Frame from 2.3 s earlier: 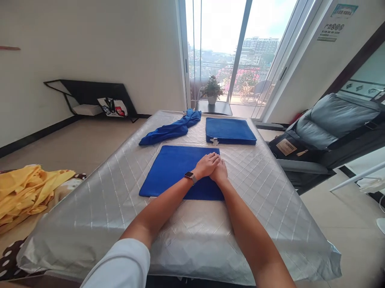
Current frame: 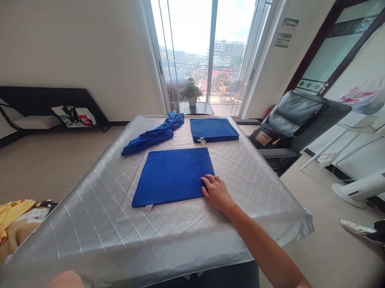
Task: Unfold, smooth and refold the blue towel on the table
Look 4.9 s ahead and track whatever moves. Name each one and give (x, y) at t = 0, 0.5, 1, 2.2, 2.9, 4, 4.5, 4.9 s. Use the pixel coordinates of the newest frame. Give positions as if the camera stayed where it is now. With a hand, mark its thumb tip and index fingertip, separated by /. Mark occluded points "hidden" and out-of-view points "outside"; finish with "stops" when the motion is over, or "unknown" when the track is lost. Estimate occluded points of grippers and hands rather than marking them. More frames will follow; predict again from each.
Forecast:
right hand: (202, 187)/(200, 178) (202, 187)/(200, 178) (203, 186)/(201, 176) (203, 187)/(205, 175) (198, 172)/(204, 163) (199, 172)/(204, 162) (199, 171)/(203, 162) (199, 160)/(204, 153)

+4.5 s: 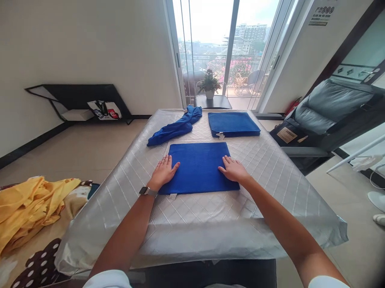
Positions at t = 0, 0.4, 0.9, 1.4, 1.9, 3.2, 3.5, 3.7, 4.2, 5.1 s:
left hand: (178, 163)/(171, 156) (178, 164)/(171, 157) (187, 163)/(182, 154) (227, 157)/(224, 150) (184, 154)/(176, 149) (212, 154)/(208, 147) (222, 148)/(218, 144) (209, 148)/(204, 143) (184, 149)/(176, 144) (181, 148)/(174, 143)
right hand: (219, 166)/(222, 158) (219, 155)/(223, 148) (217, 156)/(222, 149) (220, 159)/(221, 150) (218, 156)/(222, 149) (217, 148)/(221, 142) (219, 149)/(220, 143) (217, 148)/(221, 142) (218, 148)/(221, 142) (217, 159)/(221, 151)

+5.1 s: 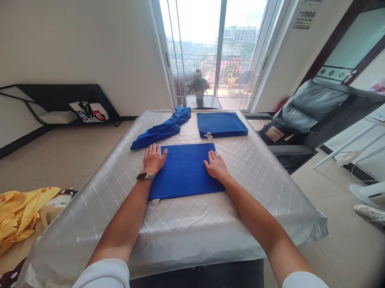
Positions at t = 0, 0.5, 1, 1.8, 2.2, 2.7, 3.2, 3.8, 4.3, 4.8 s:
left hand: (166, 150)/(160, 145) (208, 161)/(207, 154) (170, 168)/(164, 160) (165, 167)/(157, 160) (213, 179)/(210, 167) (174, 184)/(169, 172) (171, 187)/(165, 174) (168, 189)/(163, 174) (163, 178)/(156, 167) (211, 166)/(208, 157)
right hand: (204, 160)/(209, 152) (206, 162)/(208, 153) (205, 160)/(209, 152) (206, 177)/(211, 165) (208, 178)/(210, 166) (206, 177)/(210, 165) (203, 170)/(208, 160) (204, 164)/(209, 155) (205, 164)/(209, 155) (207, 166)/(209, 156)

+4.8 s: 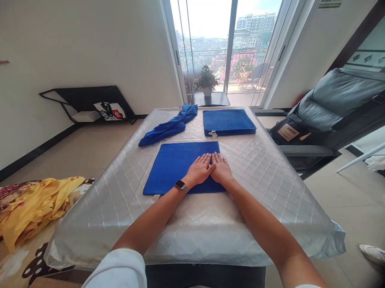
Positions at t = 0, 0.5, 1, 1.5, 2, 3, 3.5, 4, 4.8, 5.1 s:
left hand: (213, 165)/(211, 156) (174, 158)/(167, 152) (171, 158)/(164, 152) (171, 159)/(162, 152) (214, 154)/(212, 147) (176, 148)/(169, 144) (174, 148)/(168, 144) (216, 153)/(217, 147) (172, 158)/(166, 152) (173, 158)/(168, 152)
right hand: (209, 165)/(213, 155) (208, 163)/(213, 154) (208, 159)/(213, 151) (208, 149)/(213, 142) (209, 151)/(213, 143) (209, 150)/(213, 142) (207, 159)/(213, 151) stops

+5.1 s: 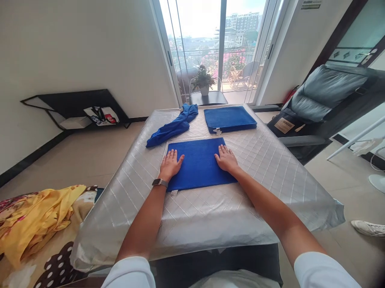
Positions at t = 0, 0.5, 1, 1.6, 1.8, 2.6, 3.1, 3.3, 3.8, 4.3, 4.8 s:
left hand: (183, 155)/(176, 150) (182, 155)/(175, 148) (224, 165)/(222, 155) (178, 171)/(172, 162) (179, 171)/(172, 163) (201, 173)/(196, 161) (223, 177)/(221, 164) (196, 180)/(195, 168) (182, 189)/(179, 174) (182, 190)/(181, 184) (175, 187)/(176, 184)
right hand: (215, 154)/(219, 146) (217, 161)/(221, 152) (218, 162)/(220, 153) (217, 161)/(220, 152) (217, 160)/(221, 152) (221, 181)/(225, 168) (222, 182)/(224, 169) (221, 182)/(224, 169) (225, 183)/(222, 180) (224, 180)/(226, 183) (222, 176)/(226, 179)

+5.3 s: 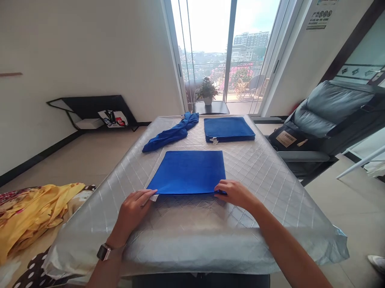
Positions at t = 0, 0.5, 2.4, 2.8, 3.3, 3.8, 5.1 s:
flat blue towel with white tag: (191, 172) (190, 173) (243, 214) (235, 109) (228, 128) stops
left hand: (151, 197)/(156, 192) (149, 203)/(150, 197) (175, 168)/(185, 163) (205, 83)/(205, 83) (210, 135)/(213, 136) (209, 138)/(210, 139) (184, 138)/(178, 136)
right hand: (215, 195)/(214, 193) (218, 185)/(217, 185) (308, 168)/(300, 163) (279, 81)/(280, 80) (252, 132)/(249, 131) (253, 136)/(250, 135) (241, 138)/(239, 133)

